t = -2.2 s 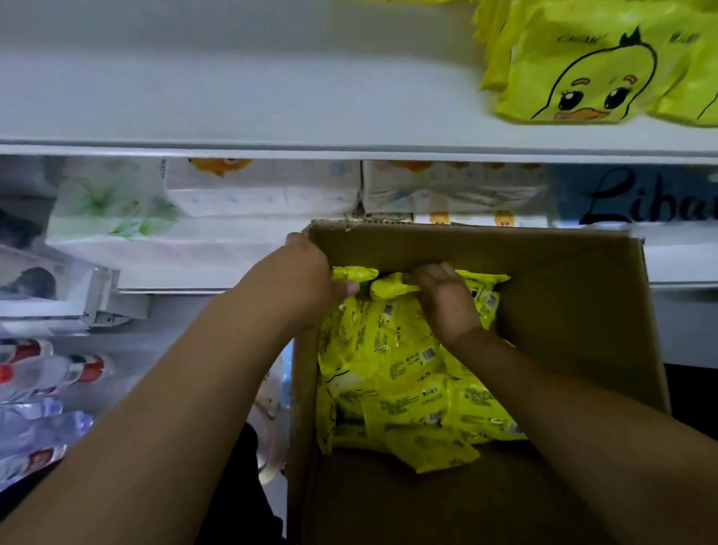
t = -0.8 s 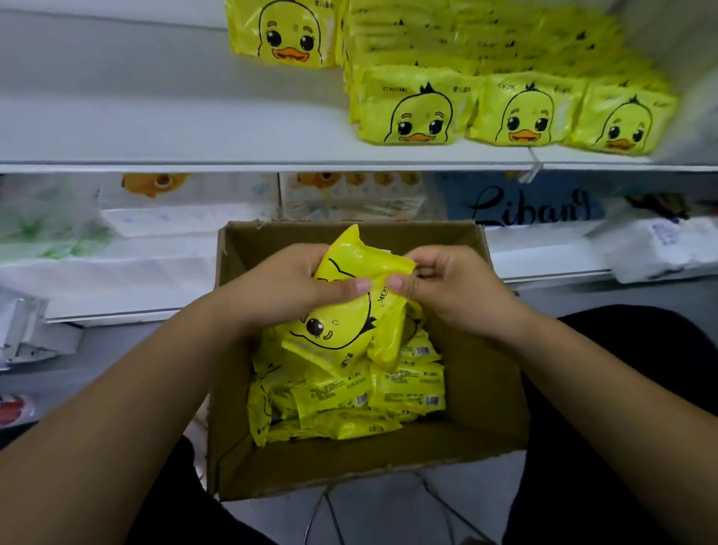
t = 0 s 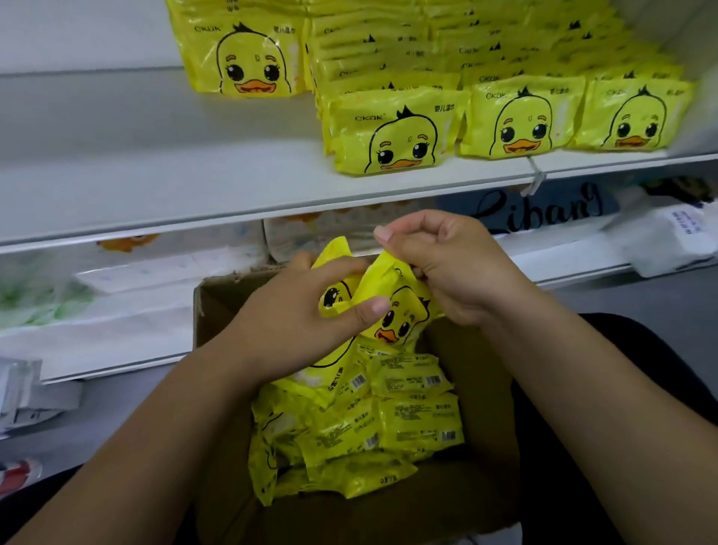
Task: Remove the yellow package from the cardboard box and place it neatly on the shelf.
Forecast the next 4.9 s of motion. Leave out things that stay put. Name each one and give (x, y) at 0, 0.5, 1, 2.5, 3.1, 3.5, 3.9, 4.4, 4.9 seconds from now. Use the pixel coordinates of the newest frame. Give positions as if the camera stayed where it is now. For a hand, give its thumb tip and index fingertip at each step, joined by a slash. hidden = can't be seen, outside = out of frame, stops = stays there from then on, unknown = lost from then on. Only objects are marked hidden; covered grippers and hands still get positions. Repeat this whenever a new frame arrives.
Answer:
yellow duck wipes pack: (393, 306) (348, 231) (351, 230) (330, 198) (258, 195) (186, 157) (199, 68) (226, 70) (231, 67)
yellow duck wipes pack: (328, 326) (309, 323) (300, 318) (287, 296) (210, 290) (150, 260) (82, 194) (96, 184) (136, 189)
left hand: (383, 296)/(380, 272) (294, 224)/(316, 248) (279, 225)/(301, 233) (250, 201)/(291, 225) (178, 186)/(219, 244) (78, 159)/(132, 229) (43, 155)/(1, 125) (56, 150)/outside (114, 168)/(74, 175)
right hand: (378, 236)/(387, 239) (410, 188)/(403, 215) (416, 190)/(398, 196) (410, 202)/(398, 198) (310, 158)/(328, 100) (206, 166)/(207, 139) (207, 81)/(202, 29) (241, 74)/(232, 37) (172, 88)/(187, 124)

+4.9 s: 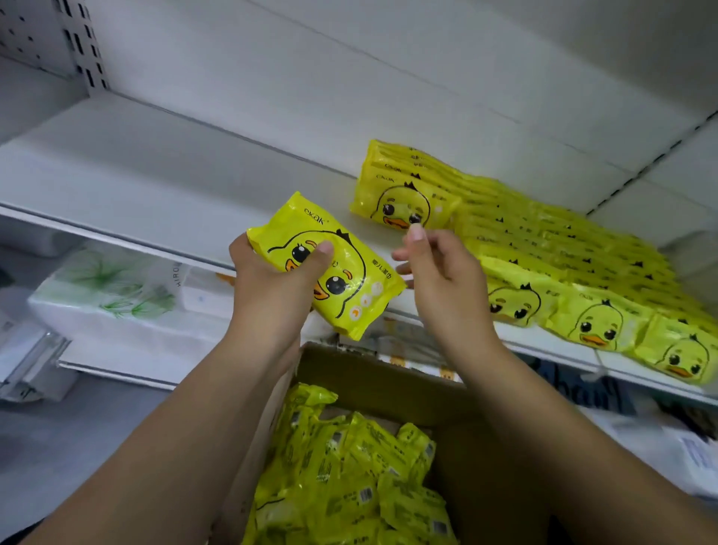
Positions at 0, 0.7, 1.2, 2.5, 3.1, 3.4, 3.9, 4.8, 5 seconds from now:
yellow duck wipes pack: (326, 265) (438, 362) (448, 346) (428, 315) (382, 219) (396, 213) (400, 213) (421, 245) (421, 245)
yellow duck wipes pack: hidden hidden hidden hidden hidden hidden hidden (322, 465) (311, 454)
left hand: (329, 250)/(283, 236) (399, 294)/(390, 331) (386, 293)/(399, 306) (365, 291)/(385, 299) (332, 276)/(310, 262) (340, 271)/(318, 270) (343, 284)/(325, 277) (295, 410)/(267, 418) (292, 406)/(265, 416)
right hand: (415, 227)/(403, 247) (502, 338)/(478, 361) (521, 328)/(493, 332) (428, 334)/(432, 274) (383, 223)/(394, 182) (399, 218)/(411, 181) (401, 236)/(423, 196) (327, 458)/(341, 461) (299, 445)/(324, 445)

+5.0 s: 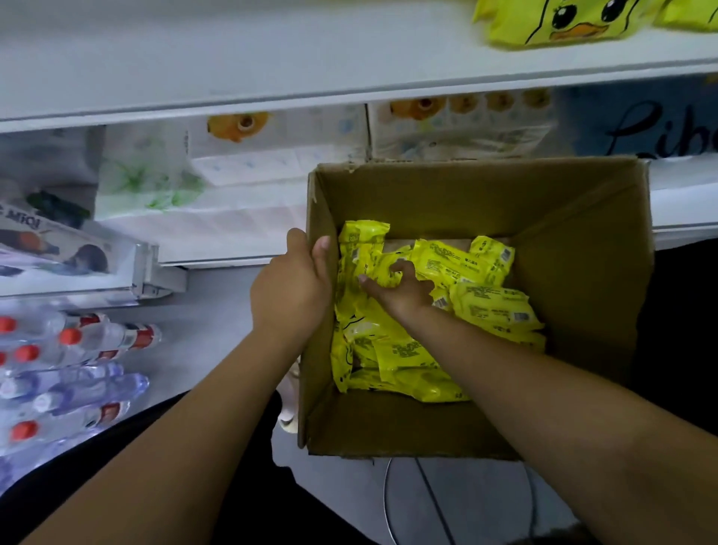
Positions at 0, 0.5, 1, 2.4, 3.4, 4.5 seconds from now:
yellow duck wipes pack: (376, 281) (365, 281) (374, 286) (504, 229) (529, 201) (497, 149)
yellow duck wipes pack: hidden hidden hidden (429, 241) (427, 218) (393, 188)
left hand: (323, 237)/(304, 253) (319, 232)/(304, 248) (329, 206)/(299, 212) (466, 185)/(506, 198) (465, 187)/(469, 187) (431, 176)/(428, 149)
right hand: (360, 276)/(388, 272) (363, 294)/(374, 291) (389, 294)/(404, 298) (553, 154)/(520, 170) (631, 139)/(597, 156) (615, 152)/(576, 142)

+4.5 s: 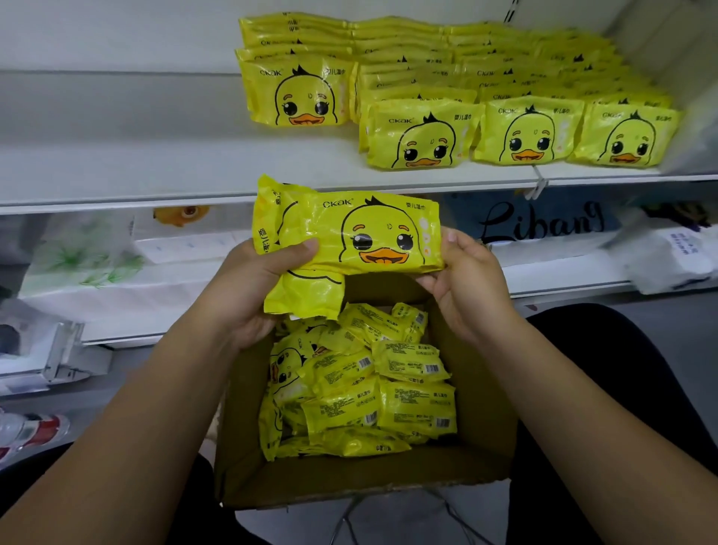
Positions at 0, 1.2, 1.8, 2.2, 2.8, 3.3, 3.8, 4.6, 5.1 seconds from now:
yellow duck wipes pack: (368, 233) (282, 110) (295, 105) (301, 103) stops
yellow duck wipes pack: (294, 258) (180, 179) (230, 192) (276, 209) (310, 229) (315, 227) (332, 201) (292, 185) (296, 188)
left hand: (317, 249)/(321, 233) (198, 175)/(183, 154) (222, 175)/(214, 172) (261, 193)/(275, 186) (258, 175)/(268, 198) (253, 184)/(268, 197) (262, 197)/(278, 202) (235, 179)/(249, 189) (232, 175)/(248, 181)
right hand: (444, 235)/(421, 229) (291, 123)/(294, 80) (302, 115)/(296, 50) (285, 129)/(283, 147) (368, 173)/(364, 207) (389, 171)/(386, 209) (390, 215)/(376, 213) (348, 178)/(365, 148) (311, 200)/(325, 186)

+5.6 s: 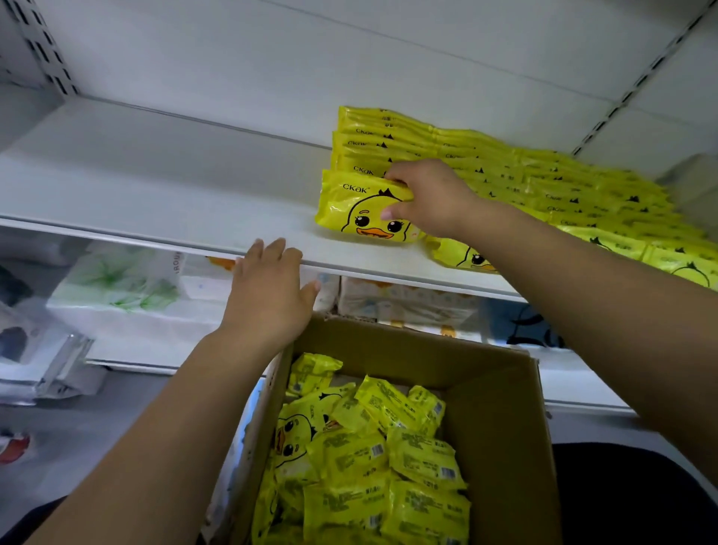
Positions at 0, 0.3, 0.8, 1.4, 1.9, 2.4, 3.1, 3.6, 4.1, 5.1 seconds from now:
yellow duck wipes pack: (368, 209) (375, 206) (383, 211) stops
yellow duck wipes pack: hidden hidden (392, 406) (392, 406) (377, 397) (398, 397) (412, 447) (421, 428) outside (483, 508)
yellow duck wipes pack: hidden hidden (424, 458) (424, 458) (424, 458) (424, 458) (425, 470) (425, 456) (389, 498) (375, 447)
left hand: (314, 282)/(295, 255) (323, 279)/(299, 255) (323, 278)/(289, 261) (341, 372)/(289, 338) (334, 362)/(283, 331) (330, 362)/(283, 332) (325, 363)/(280, 334) (365, 359)/(301, 324) (424, 485)/(426, 453) (392, 452)/(370, 431)
right hand: (378, 215)/(383, 188) (384, 212)/(390, 173) (369, 269)/(387, 245) (398, 414)/(411, 405) (379, 412)/(395, 384) (395, 397)/(397, 386) (408, 455)/(411, 429) (410, 416)/(407, 399) (484, 480)/(439, 440) (498, 442)/(475, 418)

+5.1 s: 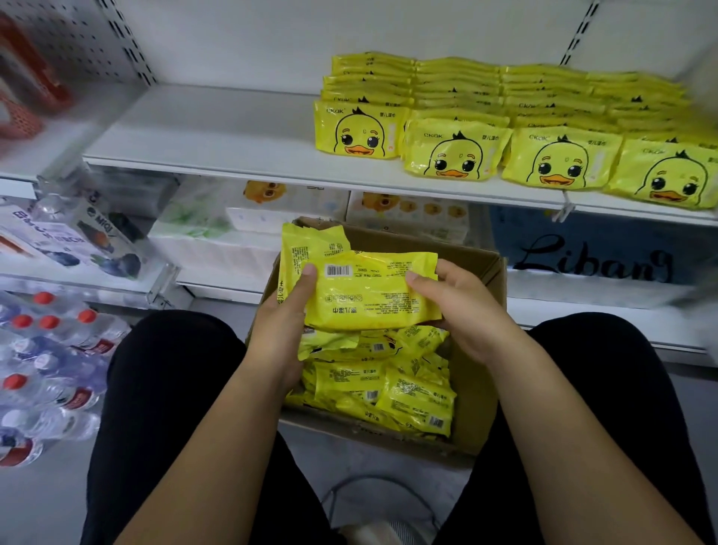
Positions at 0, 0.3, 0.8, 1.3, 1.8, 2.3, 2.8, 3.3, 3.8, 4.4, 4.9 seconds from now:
yellow duck wipes pack: (370, 290) (368, 291) (368, 292) (400, 270) (396, 282) (390, 295) (376, 285) (381, 245) (335, 210) (333, 148) (347, 137)
yellow duck wipes pack: (311, 264) (315, 255) (300, 266) (337, 320) (341, 292) (321, 272) (311, 265) (336, 240) (292, 197) (277, 195) (270, 173)
left hand: (317, 261)/(321, 269) (310, 259)/(324, 269) (298, 267)/(314, 275) (319, 281)/(335, 283) (360, 304)/(354, 311) (325, 282)/(325, 294) (314, 279)/(306, 293) (361, 234)/(354, 252) (307, 196)/(315, 224) (290, 178)/(288, 188) (278, 167)/(247, 146)
right hand: (404, 268)/(398, 262) (430, 232)/(412, 241) (422, 249)/(404, 254) (441, 254)/(458, 244) (441, 242)/(435, 248) (447, 245)/(438, 252) (436, 226)/(430, 246) (377, 166)/(372, 173) (388, 150)/(390, 178) (341, 157)/(352, 127) (362, 134)/(362, 104)

